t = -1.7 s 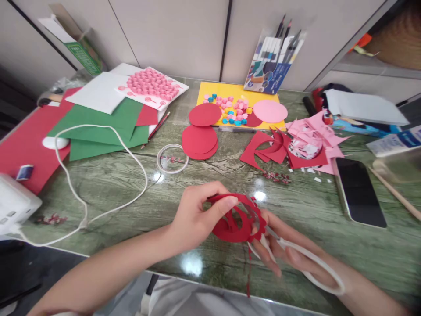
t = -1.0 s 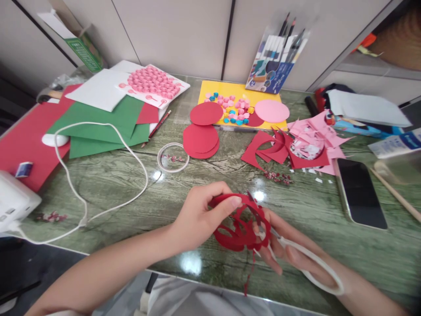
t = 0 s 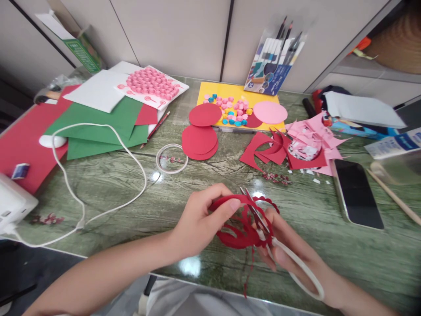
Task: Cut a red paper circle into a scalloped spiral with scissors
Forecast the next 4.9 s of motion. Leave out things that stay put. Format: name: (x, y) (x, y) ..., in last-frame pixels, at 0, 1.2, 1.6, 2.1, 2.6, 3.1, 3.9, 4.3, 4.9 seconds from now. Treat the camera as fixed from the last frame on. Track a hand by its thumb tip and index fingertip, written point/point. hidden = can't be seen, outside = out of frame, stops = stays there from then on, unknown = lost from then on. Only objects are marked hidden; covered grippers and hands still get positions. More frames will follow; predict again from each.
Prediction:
red paper spiral: (242, 222) (233, 223) (227, 227) (220, 231) (213, 240) (216, 238) (212, 242) (212, 243) (224, 219)
white-handled scissors: (274, 242) (277, 246) (283, 252) (283, 254) (284, 263) (280, 259) (278, 262) (277, 262) (281, 250)
left hand: (242, 199)/(233, 214) (236, 203)/(223, 213) (231, 208)/(218, 216) (225, 212)/(214, 219) (219, 226)/(214, 234) (223, 223)/(218, 230) (221, 229)/(215, 235) (222, 232)/(215, 236) (234, 204)/(225, 211)
right hand: (273, 248)/(262, 244) (279, 255)/(270, 248) (286, 266)/(274, 256) (273, 265)/(276, 260) (275, 277)/(278, 267) (266, 275)/(274, 264) (266, 276)/(274, 268) (266, 279)/(272, 267) unknown

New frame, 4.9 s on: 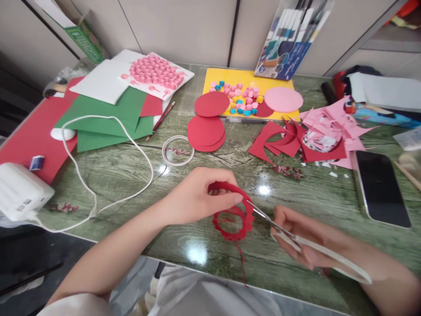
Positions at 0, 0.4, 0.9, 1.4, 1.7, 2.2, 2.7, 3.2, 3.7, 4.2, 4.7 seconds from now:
red paper spiral: (233, 212) (246, 204) (258, 209) (258, 210) (258, 210) (260, 208) (248, 208) (237, 211) (224, 216) (214, 225) (213, 228)
white-handled scissors: (293, 246) (298, 236) (293, 233) (287, 232) (286, 232) (293, 231) (297, 233) (299, 238) (295, 244) (292, 252) (292, 256)
left hand: (243, 197)/(233, 204) (249, 188)/(233, 198) (254, 195)/(237, 206) (255, 195)/(238, 208) (256, 194)/(239, 209) (255, 191)/(236, 204) (247, 181)/(230, 196) (246, 184)/(229, 196) (244, 192)/(230, 203) (240, 211)/(226, 219) (239, 217)/(225, 225)

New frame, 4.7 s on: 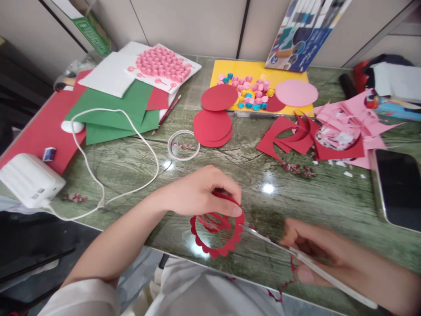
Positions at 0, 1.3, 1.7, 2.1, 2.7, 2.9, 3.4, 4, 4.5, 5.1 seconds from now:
red paper spiral: (218, 224) (262, 204) (260, 204) (259, 206) (260, 203) (260, 203) (263, 206) (256, 206) (234, 213) (239, 212)
white-handled scissors: (300, 256) (292, 232) (288, 231) (290, 234) (285, 230) (285, 230) (288, 231) (290, 235) (293, 240) (299, 239)
left hand: (247, 214)/(232, 222) (258, 188)/(241, 203) (253, 183)/(239, 199) (252, 183)/(239, 199) (252, 182)/(238, 198) (252, 180)/(238, 197) (256, 180)/(241, 196) (257, 180)/(241, 195) (251, 191)/(232, 199) (251, 189)/(235, 194)
right hand: (290, 270)/(295, 265) (298, 240)/(278, 229) (289, 240)/(273, 230) (296, 242)/(272, 232) (288, 234)/(275, 231) (287, 235)/(275, 230) (293, 240)/(280, 234) (295, 243)/(283, 237) (296, 249)/(286, 244) (302, 251)/(285, 239)

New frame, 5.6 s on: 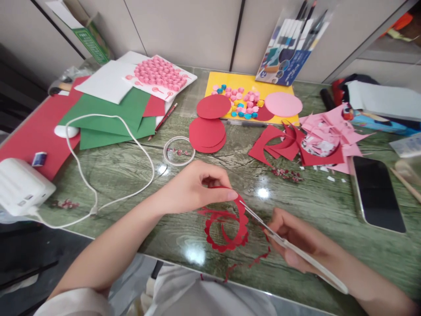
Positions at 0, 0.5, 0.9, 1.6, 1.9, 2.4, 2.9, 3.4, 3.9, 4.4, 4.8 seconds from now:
red paper spiral: (226, 219) (219, 227) (216, 229) (240, 215) (250, 222) (256, 223) (253, 220) (249, 213) (245, 211) (238, 215) (229, 224)
white-handled scissors: (285, 243) (283, 249) (282, 252) (292, 239) (288, 243) (283, 238) (281, 238) (284, 236) (291, 237) (300, 242) (301, 249)
left hand: (239, 196)/(225, 201) (236, 210)/(225, 214) (238, 217)/(227, 222) (252, 192)/(236, 197) (250, 191)/(234, 203) (249, 191)/(235, 206) (248, 191)/(235, 204) (250, 191)/(239, 197) (247, 186)/(231, 195) (245, 194)/(233, 198) (245, 209)/(232, 211)
right hand: (285, 252)/(277, 247) (274, 254)/(278, 252) (274, 263)/(280, 259) (303, 255)/(278, 238) (302, 255)/(269, 239) (283, 243)/(257, 227) (281, 244)/(266, 236) (288, 243)/(270, 236) (294, 244)/(281, 239) (303, 253)/(290, 245) (303, 264)/(294, 254)

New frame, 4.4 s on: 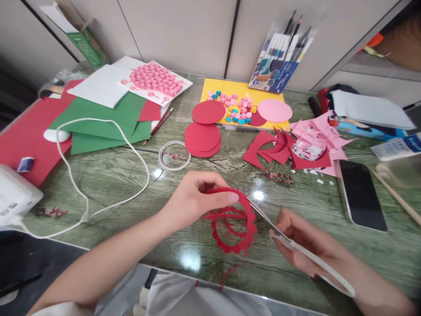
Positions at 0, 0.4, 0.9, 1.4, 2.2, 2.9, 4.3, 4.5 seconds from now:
red paper spiral: (233, 219) (224, 229) (217, 234) (220, 228) (235, 218) (226, 215) (222, 223) (230, 216)
white-handled scissors: (291, 244) (293, 252) (292, 256) (289, 250) (287, 241) (281, 241) (281, 249) (285, 242)
left hand: (240, 198)/(228, 203) (239, 213)/(227, 216) (237, 222)/(224, 225) (240, 213)/(225, 217) (245, 201)/(229, 207) (234, 188)/(220, 201) (236, 196)/(220, 207) (236, 188)/(222, 203)
right hand: (295, 255)/(283, 248) (295, 266)/(287, 257) (283, 269)/(288, 262) (284, 268)/(281, 253) (292, 252)/(274, 243) (282, 249)/(268, 239) (284, 259)/(275, 251) (289, 254)/(272, 244)

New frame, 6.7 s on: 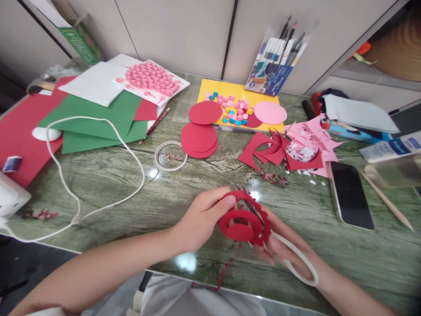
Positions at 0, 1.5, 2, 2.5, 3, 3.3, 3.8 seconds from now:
red paper spiral: (243, 221) (241, 222) (238, 220) (230, 221) (219, 224) stops
white-handled scissors: (272, 235) (272, 235) (271, 234) (274, 239) (275, 244) stops
left hand: (237, 195)/(230, 216) (236, 194)/(229, 218) (235, 191)/(230, 213) (233, 192)/(221, 215) (228, 196)/(212, 216) (229, 194)/(218, 211) (235, 197)/(219, 210)
right hand: (268, 235)/(248, 212) (266, 237)/(262, 237) (271, 235)/(266, 237) (273, 241)/(266, 244) (273, 251)/(269, 250) (276, 252)/(271, 249) (275, 254)/(267, 247)

